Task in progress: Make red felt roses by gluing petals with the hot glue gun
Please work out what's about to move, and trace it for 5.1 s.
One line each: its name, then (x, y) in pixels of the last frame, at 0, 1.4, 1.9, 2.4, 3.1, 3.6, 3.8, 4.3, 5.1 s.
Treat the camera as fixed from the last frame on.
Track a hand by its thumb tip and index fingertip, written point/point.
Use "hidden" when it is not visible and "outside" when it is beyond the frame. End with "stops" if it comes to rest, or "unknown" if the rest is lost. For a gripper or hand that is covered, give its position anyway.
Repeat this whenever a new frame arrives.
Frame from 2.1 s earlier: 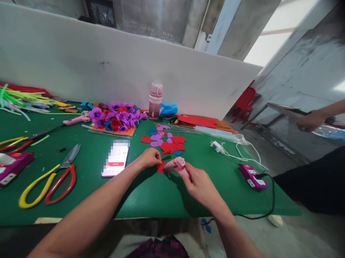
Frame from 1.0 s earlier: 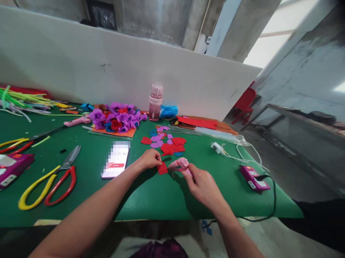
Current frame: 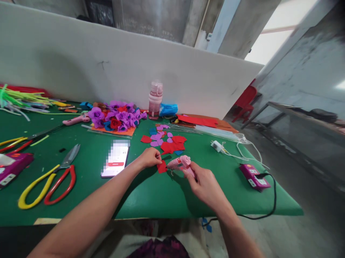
pink hot glue gun: (182, 163) (177, 166) (182, 164) (209, 159) (209, 162) stops
red felt petal: (162, 167) (161, 167) (162, 166) (163, 165) (160, 150) (171, 133) (171, 133) (170, 133) (167, 133)
left hand: (161, 163)/(160, 164) (161, 162)/(160, 164) (161, 163)/(160, 164) (165, 160)/(161, 159) (162, 144)/(158, 145) unknown
right hand: (185, 171)/(185, 173) (179, 173)/(178, 173) (187, 171)/(186, 173) (210, 162)/(208, 163) (165, 145)/(163, 149) (176, 133)/(172, 137) (177, 132)/(172, 136) (175, 133)/(170, 135) (173, 134)/(168, 137)

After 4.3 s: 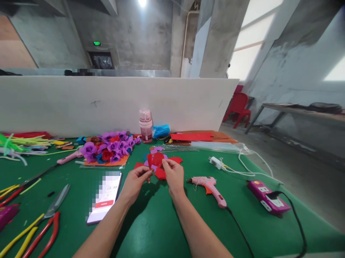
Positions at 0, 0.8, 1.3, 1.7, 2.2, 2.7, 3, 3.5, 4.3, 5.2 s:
red felt petal: (158, 160) (155, 161) (154, 163) stops
right hand: (163, 160)/(159, 162) (161, 161)/(157, 165) (160, 161)/(156, 165) (159, 162)/(156, 166) (158, 163)/(156, 166) (156, 164)/(153, 167) (156, 163)/(154, 167) (157, 163)/(154, 165) (158, 163)/(154, 166) (156, 163)/(152, 169)

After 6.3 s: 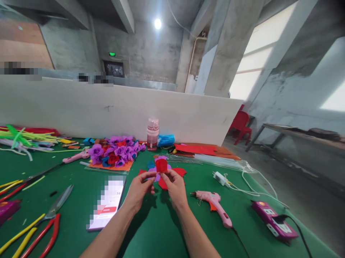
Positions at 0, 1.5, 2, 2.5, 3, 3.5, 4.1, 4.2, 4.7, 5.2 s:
red felt petal: (161, 166) (155, 169) (154, 169) (157, 166) (158, 166) (154, 168) (153, 168) (153, 168) (153, 168) (151, 170)
red felt rosebud on wire stem: (161, 166) (155, 170) (154, 171) (157, 168) (158, 168) (154, 170) (154, 169) (154, 170) (153, 170) (152, 171)
left hand: (158, 177)/(158, 173) (148, 169)/(150, 169) (155, 175)/(156, 174) (150, 172)/(150, 167) (157, 176)/(158, 170) (156, 176)/(157, 173) (155, 176)/(157, 173) stops
right hand: (161, 174)/(159, 173) (157, 177)/(158, 174) (157, 177)/(158, 177) (161, 174)/(161, 173) (160, 175)/(162, 176) (156, 178)/(157, 179) (156, 178)/(157, 180) (156, 179)/(157, 181) (156, 179)/(158, 181) (155, 182)/(156, 183)

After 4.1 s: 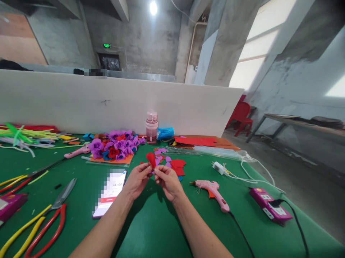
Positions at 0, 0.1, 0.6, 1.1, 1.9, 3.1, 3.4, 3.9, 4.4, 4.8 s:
left hand: (154, 168)/(156, 165) (154, 168)/(156, 165) (153, 168)/(153, 165) (153, 169)/(154, 167) (154, 169)/(155, 162) (156, 167)/(156, 166) (155, 166)/(156, 167) (150, 164)/(152, 163) (156, 169)/(158, 170) (157, 171)/(159, 175)
right hand: (154, 169)/(156, 172) (154, 170)/(156, 172) (155, 170)/(156, 172) (153, 172)/(155, 174) (158, 167)/(159, 167) (154, 169)/(156, 170) (154, 169)/(157, 170) (163, 164)/(164, 164) (158, 168)/(157, 166) (157, 171)/(157, 168)

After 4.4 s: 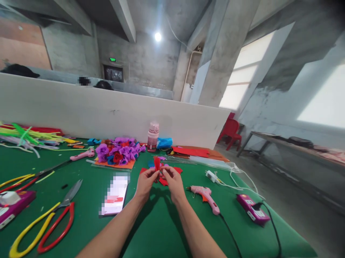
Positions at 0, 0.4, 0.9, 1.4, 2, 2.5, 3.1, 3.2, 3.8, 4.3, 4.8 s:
red felt petal: (157, 163) (160, 164) (163, 166) (160, 167) (159, 167) (158, 167) (160, 167) (158, 166) (162, 167) (156, 161) (157, 163)
red felt rosebud on wire stem: (157, 164) (160, 165) (163, 167) (160, 168) (159, 167) (159, 168) (160, 168) (158, 167) (162, 168) (156, 162) (157, 165)
left hand: (160, 171)/(161, 172) (162, 172)/(163, 176) (165, 175)/(165, 178) (160, 172)/(162, 171) (162, 173)/(161, 174) (161, 173)/(161, 172) (163, 174)/(164, 172) (162, 172)/(162, 171) (163, 176)/(163, 172) (161, 171)/(159, 170) (160, 171)/(157, 170)
right hand: (163, 170)/(161, 169) (162, 172)/(161, 171) (164, 174)/(164, 174) (163, 172)/(163, 172) (161, 174)/(164, 174) (161, 173)/(162, 174) (164, 174)/(166, 172) (164, 173)/(165, 171) (162, 171)/(160, 169) (203, 174)/(198, 175) (208, 195)/(210, 199)

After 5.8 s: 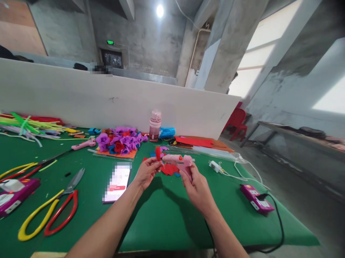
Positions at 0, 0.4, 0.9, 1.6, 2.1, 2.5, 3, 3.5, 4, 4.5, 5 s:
pink hot glue gun: (182, 162) (180, 162) (179, 162) (177, 162) (177, 162) (183, 162) (186, 163) (205, 172) (204, 176) (208, 177) (208, 177)
right hand: (182, 172)/(181, 161) (181, 172)/(180, 160) (180, 172)/(179, 161) (179, 172)/(178, 161) (179, 173)/(177, 160) (183, 171)/(181, 166) (186, 169)/(185, 170) (203, 174)/(204, 176) (201, 168)/(205, 172) (156, 165)/(161, 158) (159, 163)/(162, 161)

